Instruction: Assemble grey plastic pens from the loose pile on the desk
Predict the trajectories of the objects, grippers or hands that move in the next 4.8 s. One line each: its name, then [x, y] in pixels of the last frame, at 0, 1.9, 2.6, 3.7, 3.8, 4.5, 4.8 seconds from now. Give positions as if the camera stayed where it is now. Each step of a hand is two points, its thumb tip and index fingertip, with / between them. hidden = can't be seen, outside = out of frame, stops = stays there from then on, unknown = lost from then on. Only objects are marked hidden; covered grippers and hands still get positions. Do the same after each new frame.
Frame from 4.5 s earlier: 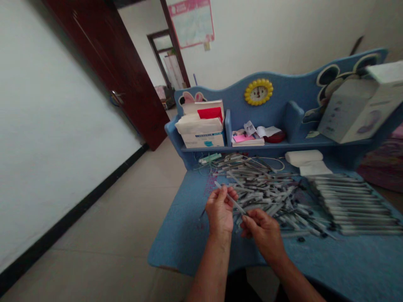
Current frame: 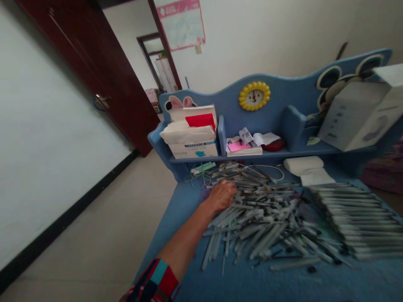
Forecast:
grey translucent pen barrel: hidden hidden [257, 279] outside outside outside [258, 301]

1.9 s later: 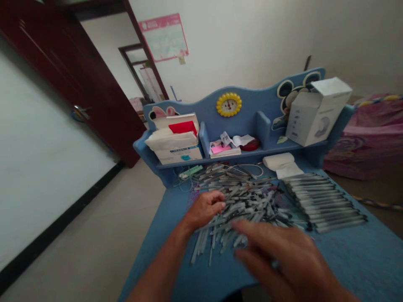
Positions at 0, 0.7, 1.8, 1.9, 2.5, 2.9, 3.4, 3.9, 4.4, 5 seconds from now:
grey translucent pen barrel: hidden [235, 261] [236, 284] [236, 283] [236, 281] [235, 279] [234, 277] [234, 282] [233, 284] [228, 278]
left hand: [225, 207]/[226, 206] [233, 278]/[235, 283] [233, 300]/outside [233, 298]/outside [232, 293]/outside [232, 292]/outside [230, 289]/outside [231, 300]/outside outside [227, 289]/[229, 295]
right hand: [252, 257]/[243, 231] [249, 245]/[259, 263] [251, 270]/[264, 289] [251, 270]/[262, 287] [252, 270]/[256, 278] [249, 267]/[254, 273] [246, 256]/[259, 280] [249, 272]/[253, 276] [249, 268]/[254, 272] [247, 259]/[245, 257]

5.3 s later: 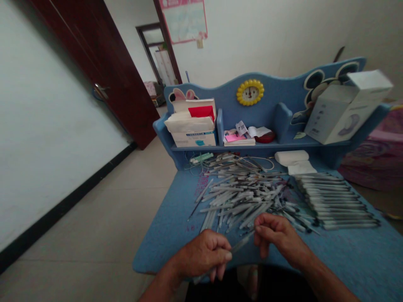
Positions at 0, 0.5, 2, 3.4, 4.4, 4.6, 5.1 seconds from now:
grey translucent pen barrel: [232, 250] [205, 221] [174, 186] hidden [185, 187] [185, 187] [186, 183]
left hand: [231, 258]/[230, 263] [211, 212]/[210, 217] [176, 173]/[177, 177] [216, 176]/[216, 177] [224, 214]/[227, 218] [201, 204]/[204, 205] [184, 188]/[186, 188]
right hand: [254, 226]/[257, 233] [269, 183]/[270, 185] [220, 237]/[221, 248] [248, 213]/[245, 217] [255, 205]/[258, 219] [247, 214]/[251, 230] [235, 232]/[240, 245]

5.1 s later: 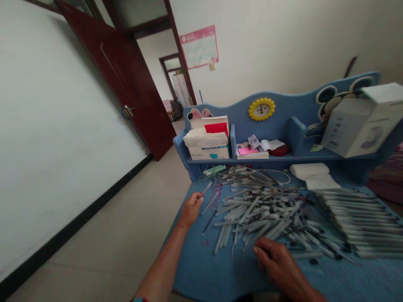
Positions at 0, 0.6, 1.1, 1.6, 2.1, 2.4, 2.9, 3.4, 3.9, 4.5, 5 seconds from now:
grey translucent pen barrel: [203, 194] [205, 197] [239, 249] [258, 264] [259, 260] [259, 256] [258, 251] [258, 255] [254, 254] [239, 244] [239, 229]
left hand: [201, 199]/[202, 199] [204, 202]/[204, 204] [231, 257]/[236, 258] [247, 270]/[250, 268] [247, 270]/[249, 272] [248, 266]/[251, 269] [249, 262]/[252, 265] [249, 264]/[251, 272] [250, 260]/[249, 274] [240, 236]/[245, 239] [244, 229]/[242, 228]
right hand: [254, 249]/[260, 264] [259, 249]/[264, 264] [264, 236]/[272, 257] [271, 253]/[281, 282] [275, 261]/[282, 280] [273, 258]/[274, 264] [271, 248]/[278, 268] [272, 254]/[277, 269] [281, 243]/[281, 242] [275, 209]/[274, 209] [249, 252]/[252, 266]

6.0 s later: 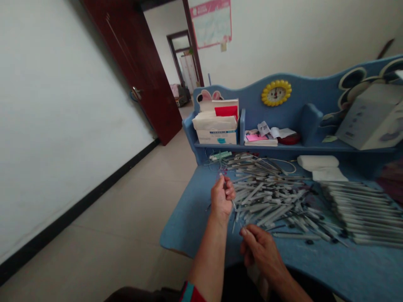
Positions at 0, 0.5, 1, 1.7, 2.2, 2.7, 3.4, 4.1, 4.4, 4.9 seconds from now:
grey translucent pen barrel: [228, 192] [232, 196] [241, 210] [246, 226] [227, 230] [228, 222] [231, 219] [229, 214] [218, 206] hidden
left hand: [224, 173]/[228, 179] [230, 178]/[234, 182] [246, 196]/[251, 198] [256, 220]/[260, 226] [239, 218]/[241, 223] [238, 210]/[238, 214] [241, 208]/[241, 214] [235, 202]/[235, 203] [224, 203]/[224, 202] [220, 205]/[219, 199]
right hand: [243, 228]/[243, 242] [248, 221]/[245, 220] [258, 204]/[262, 205] [268, 199]/[270, 205] [287, 197]/[288, 203] [278, 195]/[279, 200] [279, 194]/[280, 195] [268, 215]/[267, 211] [248, 222]/[243, 220] [242, 226]/[234, 221]

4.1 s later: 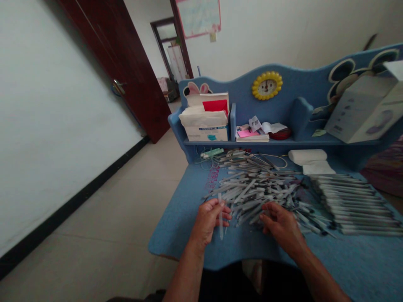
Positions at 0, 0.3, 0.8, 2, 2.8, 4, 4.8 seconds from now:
grey translucent pen barrel: [220, 216] [208, 208] hidden hidden hidden hidden hidden
grey translucent pen barrel: hidden hidden hidden hidden [230, 180] [243, 227] [239, 237]
left hand: [226, 203]/[226, 205] [215, 205]/[215, 203] [211, 207]/[210, 201] unknown
right hand: [259, 215]/[259, 210] [240, 223]/[235, 221] [234, 227]/[226, 222] [249, 234]/[242, 235] [245, 217]/[242, 218] [259, 196]/[254, 198] [259, 211]/[259, 218]

